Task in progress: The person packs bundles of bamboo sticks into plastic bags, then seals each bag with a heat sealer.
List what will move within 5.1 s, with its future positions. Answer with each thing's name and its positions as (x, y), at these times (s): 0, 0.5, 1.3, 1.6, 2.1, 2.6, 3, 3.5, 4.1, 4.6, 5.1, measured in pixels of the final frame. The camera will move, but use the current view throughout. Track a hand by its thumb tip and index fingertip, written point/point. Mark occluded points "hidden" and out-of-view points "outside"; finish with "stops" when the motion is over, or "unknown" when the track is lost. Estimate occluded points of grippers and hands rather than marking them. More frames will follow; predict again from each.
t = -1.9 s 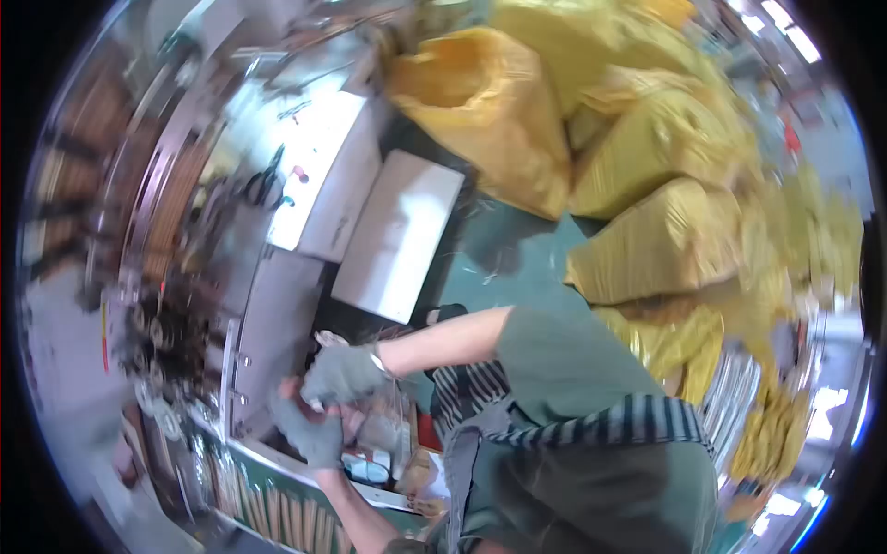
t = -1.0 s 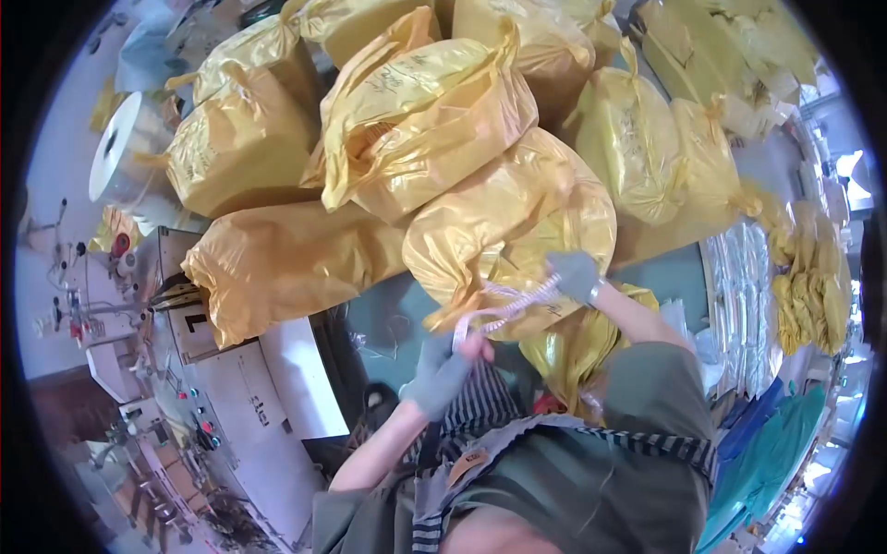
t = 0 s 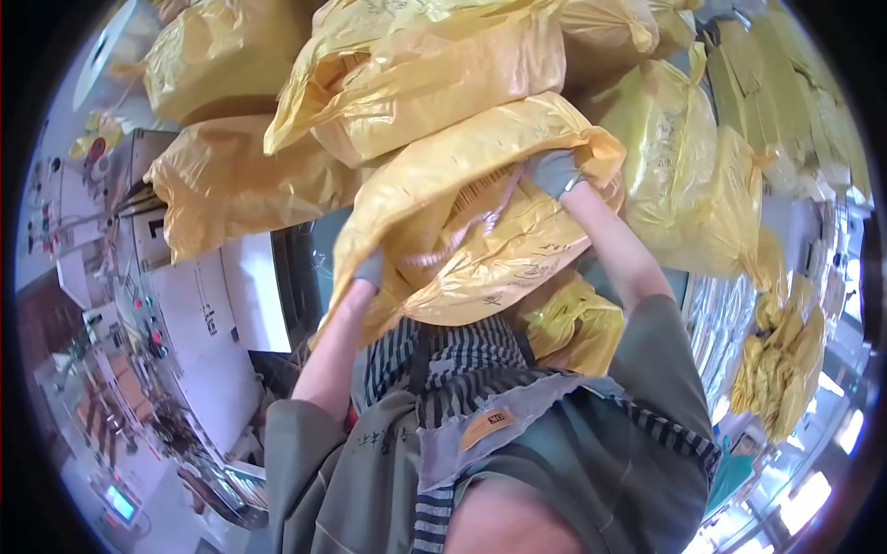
red and white woven strap: (468, 233) (502, 308) (508, 237) (500, 244) (486, 257) (470, 271) (488, 208) (358, 165) (151, 382) (40, 313) (65, 282)
yellow sack of bare sticks: (471, 215) (484, 231) (480, 229) (488, 227) (499, 222) (499, 222) (499, 222) (499, 222) hidden hidden hidden
large bundle of bare bamboo sticks: hidden (501, 240) (501, 238) (512, 238) (477, 269) (458, 254) (462, 205) (370, 188) (130, 374) hidden (50, 319)
left hand: (399, 236)/(405, 243) (455, 324)/(453, 319) (437, 265)/(423, 258) (432, 242)/(418, 238) (409, 218)/(401, 217) (383, 181)/(403, 180) (313, 177)/(356, 166) (298, 269)/(310, 232) (161, 444)/(144, 414) unknown
right hand: (524, 166)/(526, 155) (560, 263)/(572, 268) (561, 193)/(563, 183) (576, 163)/(579, 153) (583, 158)/(585, 151) (568, 248)/(570, 238) (587, 295)/(584, 282) (475, 94)/(459, 94) (46, 315)/(49, 315) unknown

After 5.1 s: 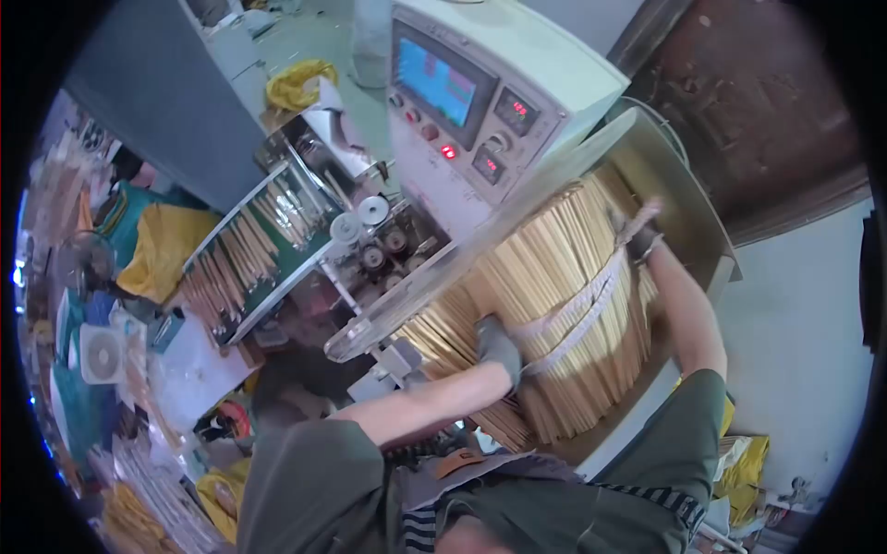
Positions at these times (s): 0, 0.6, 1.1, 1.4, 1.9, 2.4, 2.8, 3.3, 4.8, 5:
red and white woven strap: (585, 302) (447, 410) (347, 336) (377, 321) stops
large bundle of bare bamboo sticks: (568, 305) (551, 319) (551, 319) (551, 319) hidden hidden hidden hidden hidden hidden
bunch of wrapped bamboo sticks: hidden hidden hidden hidden hidden hidden (205, 314) hidden (199, 363) (174, 366)
bunch of wrapped bamboo sticks: hidden (224, 277) (224, 277) (224, 277) (224, 277) (194, 312) (204, 335) (202, 351) (186, 378) (186, 378)
left hand: (487, 314)/(504, 315) (269, 364)/(280, 374) (278, 376)/(283, 382) (237, 402)/(239, 405) (196, 350)/(191, 351) (192, 328)/(201, 328) (194, 331)/(192, 332) (195, 347)/(189, 343) (189, 353)/(189, 349) (180, 376)/(169, 360)
right hand: (612, 214)/(615, 207) (525, 494)/(530, 490) (365, 326)/(366, 330) (337, 296)/(344, 291) (294, 211)/(311, 199) (190, 314)/(194, 295) (197, 314)/(206, 296) (197, 353)/(199, 334) (188, 363)/(189, 349) (183, 377)/(174, 353)

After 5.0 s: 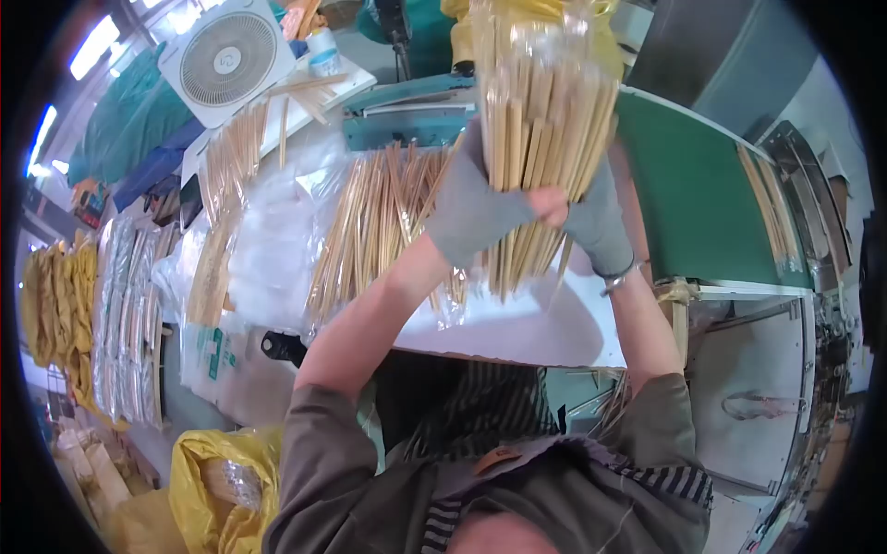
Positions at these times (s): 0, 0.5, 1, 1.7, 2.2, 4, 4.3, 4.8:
bunch of wrapped bamboo sticks: (538, 152) (581, 231) (301, 440) (303, 416) (400, 407) (471, 405) (496, 306) (484, 255)
bunch of wrapped bamboo sticks: (381, 229) (381, 229) (381, 229) (381, 229) (381, 229) (381, 229) (381, 229) (422, 226)
clear plastic bag: hidden hidden (252, 277) (230, 339) (370, 305) (467, 398) (494, 299) (472, 252)
left hand: (562, 199)/(524, 122) (575, 284)/(550, 205) (299, 378)/(308, 363) (302, 348)/(309, 341) (408, 316)/(422, 315) (496, 446)/(470, 359) (454, 359)/(441, 343) (410, 206)/(380, 207)
right hand: (541, 217)/(555, 129) (555, 275)/(579, 204) (311, 298)/(310, 295) (269, 359)/(278, 347) (460, 294)/(447, 302) (492, 461)/(484, 458) (536, 337)/(542, 326) (406, 195)/(446, 159)

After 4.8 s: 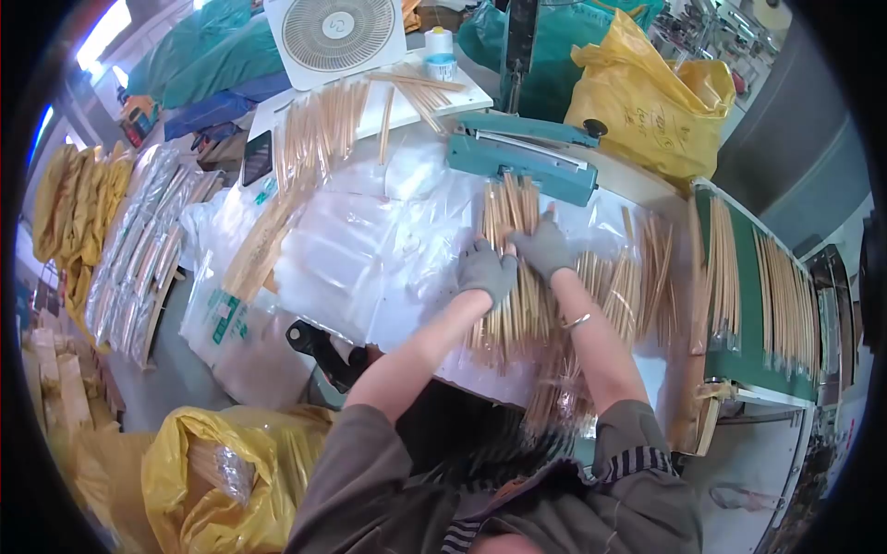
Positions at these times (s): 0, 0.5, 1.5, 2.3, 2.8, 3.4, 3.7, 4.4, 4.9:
bunch of wrapped bamboo sticks: (510, 270) (520, 251) (549, 446) (628, 255) hidden hidden hidden hidden hidden
clear plastic bag: (589, 319) (589, 319) (605, 298) (603, 260) (601, 285) (541, 277) (538, 270) (531, 229) (538, 232)
teal heat sealer: (524, 158) (524, 158) (524, 158) hidden hidden hidden (503, 146) (521, 155) (522, 154)
left hand: (509, 248)/(473, 237) (535, 217)/(534, 208) (634, 381)/(625, 371) (537, 251)/(533, 256) (543, 213)/(543, 221) (547, 242)/(545, 205) (535, 200)/(539, 195) (513, 156)/(522, 159) (522, 178)/(536, 189)
right hand: (505, 235)/(549, 210) (523, 245)/(519, 221) (605, 360)/(608, 353) (710, 263)/(701, 249) (726, 223)/(717, 218) (565, 146)/(572, 144) (577, 142)/(585, 133) (576, 123)/(588, 140) (581, 215)/(562, 209)

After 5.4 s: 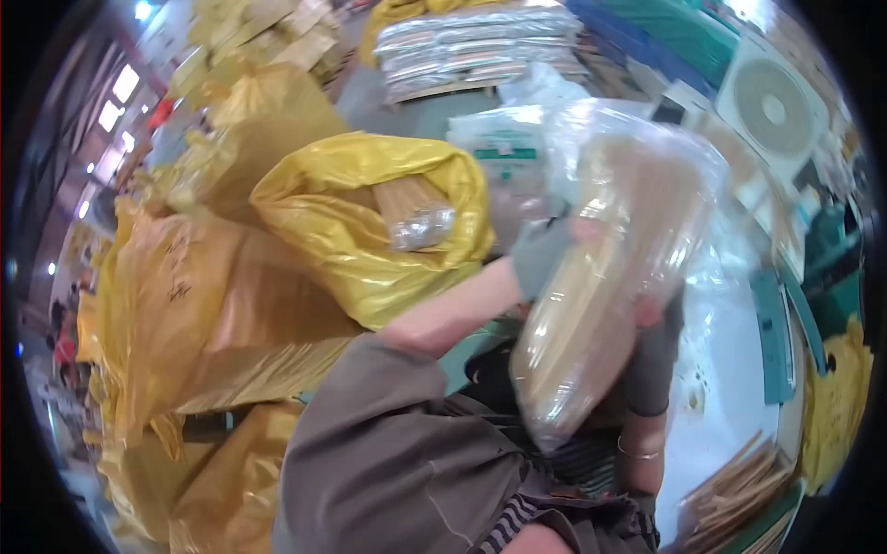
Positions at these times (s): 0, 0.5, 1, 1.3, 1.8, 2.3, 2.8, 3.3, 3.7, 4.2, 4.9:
clear plastic bag: (610, 277) (306, 205) (298, 194) (298, 194) hidden hidden hidden hidden hidden hidden hidden
yellow sack of packed sticks: (381, 222) (323, 207) (367, 213) (340, 198) (384, 203) (416, 222) stops
bunch of wrapped bamboo sticks: (732, 496) (732, 496) (732, 496) (732, 496) (732, 496) (742, 477) (721, 446) (676, 444) (747, 431) (733, 484) (581, 375)
clear plastic bag: hidden hidden hidden hidden hidden hidden hidden hidden hidden (731, 286) (702, 297)
left hand: (596, 234)/(622, 233) (328, 190)/(351, 193) (344, 291)/(343, 292) (328, 206)/(321, 208) (339, 130)/(336, 125) (741, 326)/(747, 310) (752, 423)/(750, 393) (717, 439)/(699, 429) (745, 445)/(759, 415) (725, 474)/(781, 425) (661, 340)/(654, 344)
right hand: (648, 295)/(652, 259) (396, 178)/(406, 170) (420, 140)/(422, 144) (416, 149)/(423, 147) (459, 122)/(462, 117) (755, 471)/(761, 490) (751, 456)/(757, 464) (699, 447)/(701, 443) (722, 447)/(742, 430) (716, 423)/(746, 412) (712, 310)/(706, 320)

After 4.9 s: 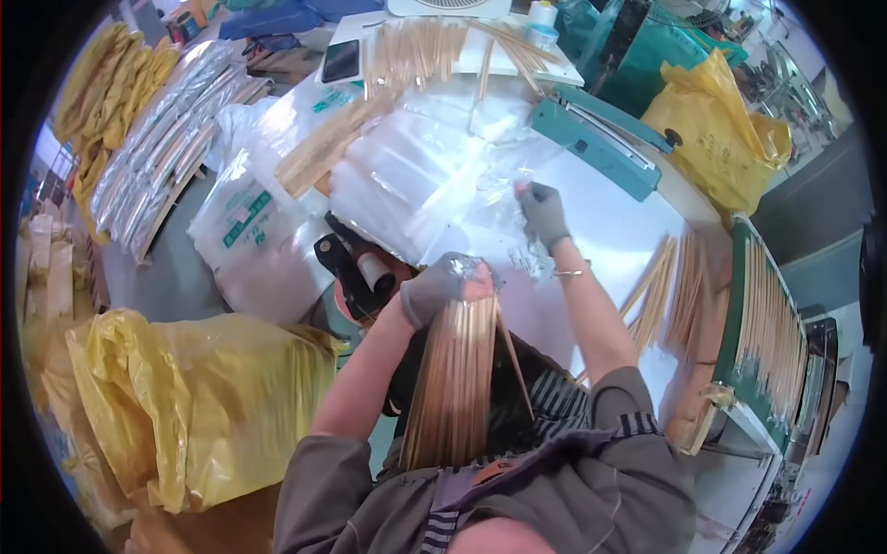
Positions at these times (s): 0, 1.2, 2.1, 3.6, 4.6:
bunch of wrapped bamboo sticks: (455, 367) (509, 396) (529, 392) (568, 273) (543, 259)
clear plastic bag: (496, 194) (606, 311) (599, 304) (586, 274) (546, 252)
bunch of wrapped bamboo sticks: (769, 332) (769, 332) (769, 332) (756, 318) (670, 294)
left hand: (489, 284)/(486, 293) (581, 318)/(579, 310) (590, 319)/(591, 317) (602, 390)/(591, 370) (619, 269)/(619, 246)
right hand: (517, 191)/(519, 202) (588, 314)/(585, 307) (599, 304)/(584, 292) (788, 340)/(788, 353) (613, 434)/(610, 433)

